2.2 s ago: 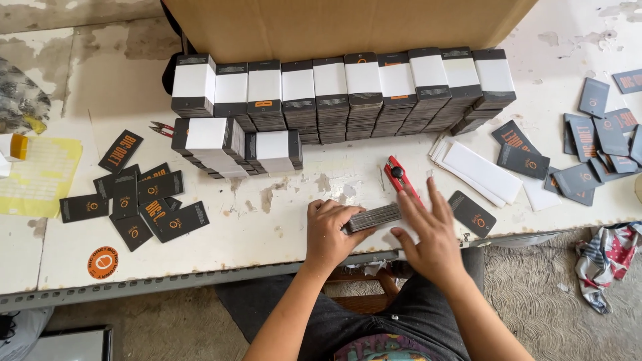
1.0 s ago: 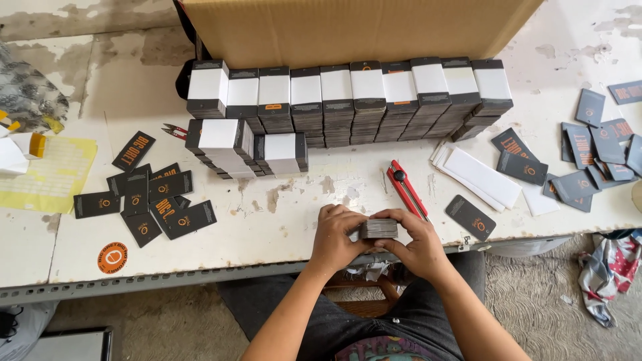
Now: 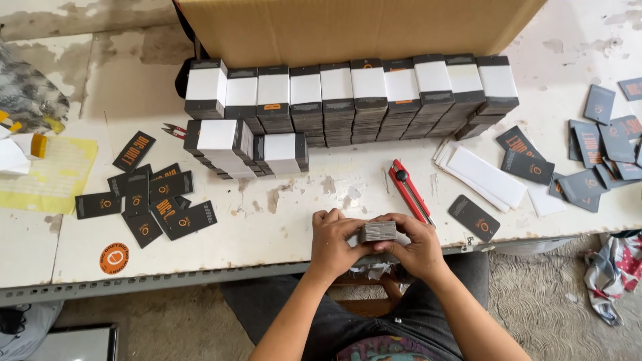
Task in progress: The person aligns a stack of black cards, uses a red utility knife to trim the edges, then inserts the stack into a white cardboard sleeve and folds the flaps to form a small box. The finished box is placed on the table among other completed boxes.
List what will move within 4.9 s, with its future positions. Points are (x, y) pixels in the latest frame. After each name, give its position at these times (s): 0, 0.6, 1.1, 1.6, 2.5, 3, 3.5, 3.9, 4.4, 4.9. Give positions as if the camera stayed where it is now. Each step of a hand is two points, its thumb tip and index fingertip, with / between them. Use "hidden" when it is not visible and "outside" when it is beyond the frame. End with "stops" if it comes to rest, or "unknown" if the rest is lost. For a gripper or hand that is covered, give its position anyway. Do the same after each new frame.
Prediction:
stack of black cards: (378, 232) (380, 235) (381, 229) (392, 232) (382, 233) (368, 233) (362, 231) (383, 230) (385, 231) (385, 237)
left hand: (379, 244)/(371, 228) (381, 246)/(372, 231) (370, 239)/(367, 195) (391, 203)/(374, 182) (365, 184)/(381, 170) (326, 208)/(349, 196) (373, 242)/(361, 223) (374, 243)/(363, 224) (376, 244)/(365, 224) (382, 253)/(368, 223)
right hand: (373, 245)/(380, 220) (375, 246)/(380, 224) (378, 244)/(382, 220) (379, 242)/(385, 227) (376, 246)/(381, 224) (381, 233)/(376, 229) (370, 238)/(375, 230) (394, 248)/(395, 211) (392, 243)/(397, 216) (393, 248)/(401, 227)

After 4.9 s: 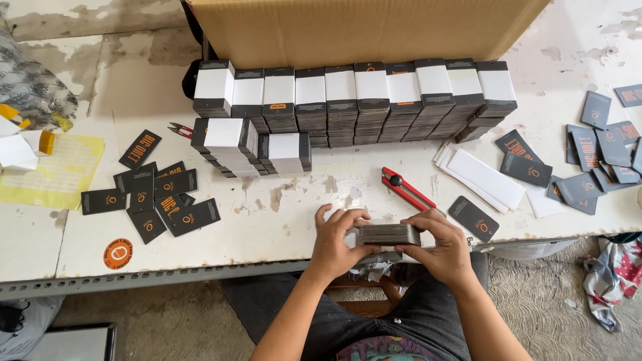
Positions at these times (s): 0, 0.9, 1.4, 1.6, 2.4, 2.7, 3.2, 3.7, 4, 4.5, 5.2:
red utility knife: (408, 192) (408, 192) (408, 192) (408, 192) (408, 192) (408, 196) (405, 223) (401, 223) (392, 225) (409, 208) (432, 180)
left hand: (384, 250)/(371, 221) (389, 257)/(384, 210) (381, 243)/(382, 226) (381, 245)/(383, 225) (403, 248)/(401, 225) (402, 247)/(400, 227) (402, 243)/(397, 222) (400, 243)/(398, 222) (396, 243)/(396, 232) (405, 244)/(396, 220) (396, 239)/(393, 229)
right hand: (395, 246)/(403, 225) (379, 247)/(381, 226) (380, 245)/(383, 224) (382, 246)/(381, 223) (407, 248)/(412, 195) (413, 216)/(424, 205) (420, 257)/(422, 244) (414, 254)/(417, 247) (404, 257)/(411, 247) (425, 238)/(424, 230) (388, 252)/(382, 223)

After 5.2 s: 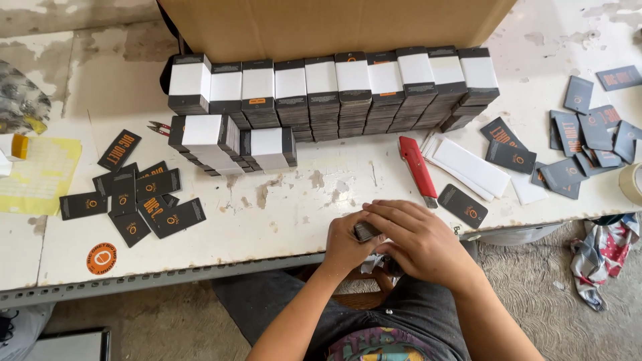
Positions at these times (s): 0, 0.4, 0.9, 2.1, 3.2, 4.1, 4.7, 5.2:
stack of black cards: (366, 231) (379, 232) (369, 222) stops
white paper sleeve strip: (471, 167) (471, 167) (471, 167) (475, 161) (374, 235) stops
left hand: (383, 232)/(379, 222) (356, 245)/(364, 197) (367, 234)/(363, 215) (368, 231)/(359, 212) (350, 231)/(356, 200) (354, 228)/(357, 205) stops
right hand: (372, 246)/(366, 217) (371, 238)/(376, 218) (377, 230)/(383, 212) (487, 164)/(494, 160) (379, 236)/(386, 227) (381, 233)/(386, 228) (380, 228)/(392, 226) (381, 227)/(392, 228)

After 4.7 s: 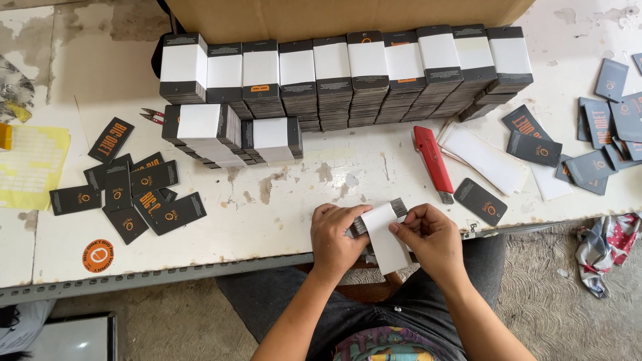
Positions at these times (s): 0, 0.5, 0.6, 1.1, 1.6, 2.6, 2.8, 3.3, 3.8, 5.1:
white paper sleeve strip: (386, 239) (386, 237) (385, 236) (383, 228) stops
left hand: (364, 228)/(370, 207) (365, 229)/(370, 207) (364, 229)/(370, 207) (365, 231)/(370, 210) (386, 255)/(372, 212) (379, 232)/(373, 212) stops
right hand: (393, 227)/(406, 225) (395, 225)/(407, 227) (394, 224)/(407, 227) (393, 222)/(410, 231) (396, 219)/(410, 236) (401, 200)/(401, 204) (390, 205)/(403, 207) (374, 232)/(379, 203) (376, 224)/(379, 204) (382, 230)/(380, 203)

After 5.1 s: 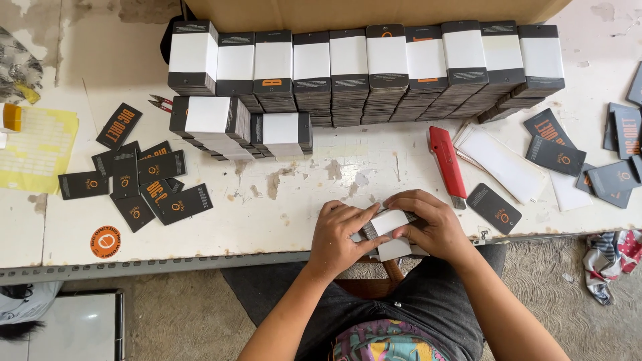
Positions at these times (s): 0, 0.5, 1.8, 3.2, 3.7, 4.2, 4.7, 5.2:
stack of black cards: (386, 224) (387, 223) (387, 224) (388, 225) (391, 225) (395, 225) (399, 222) (401, 222)
left hand: (387, 237)/(379, 208) (389, 243)/(379, 202) (391, 242)/(381, 208) (391, 239)/(383, 216) (389, 240)/(381, 220) (400, 237)/(387, 216) (391, 235)/(385, 217) (385, 228)/(381, 221)

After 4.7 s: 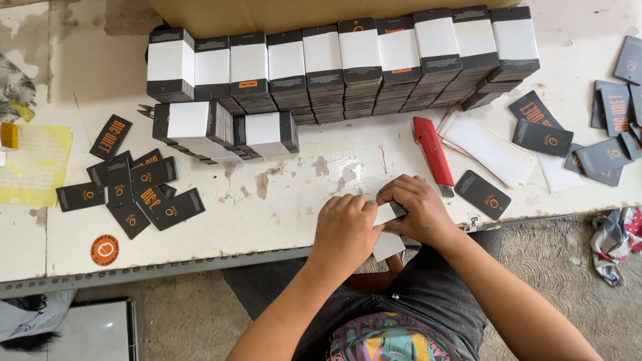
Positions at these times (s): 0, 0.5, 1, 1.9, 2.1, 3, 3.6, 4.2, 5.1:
stack of black cards: (385, 214) (387, 213) (386, 214) (365, 213) (368, 217) (372, 234) (382, 307) (396, 351) (380, 219)
white paper sleeve strip: (386, 227) (386, 229) (386, 231) (375, 216) (375, 221) (374, 241) (377, 288) (395, 331) (379, 217)
left hand: (378, 226)/(371, 209) (371, 220)/(368, 214) (369, 224)/(366, 219) (365, 221)/(360, 210) (368, 226)/(363, 214) (370, 246)/(371, 229) (376, 293)/(391, 287) (382, 321)/(403, 325) (380, 238)/(376, 212)
right hand: (370, 229)/(383, 205) (370, 231)/(383, 200) (382, 242)/(411, 194) (391, 202)/(393, 213) (390, 202)/(394, 212) (391, 217)/(395, 229) (401, 298)/(397, 284) (416, 347)/(389, 279) (370, 230)/(381, 206)

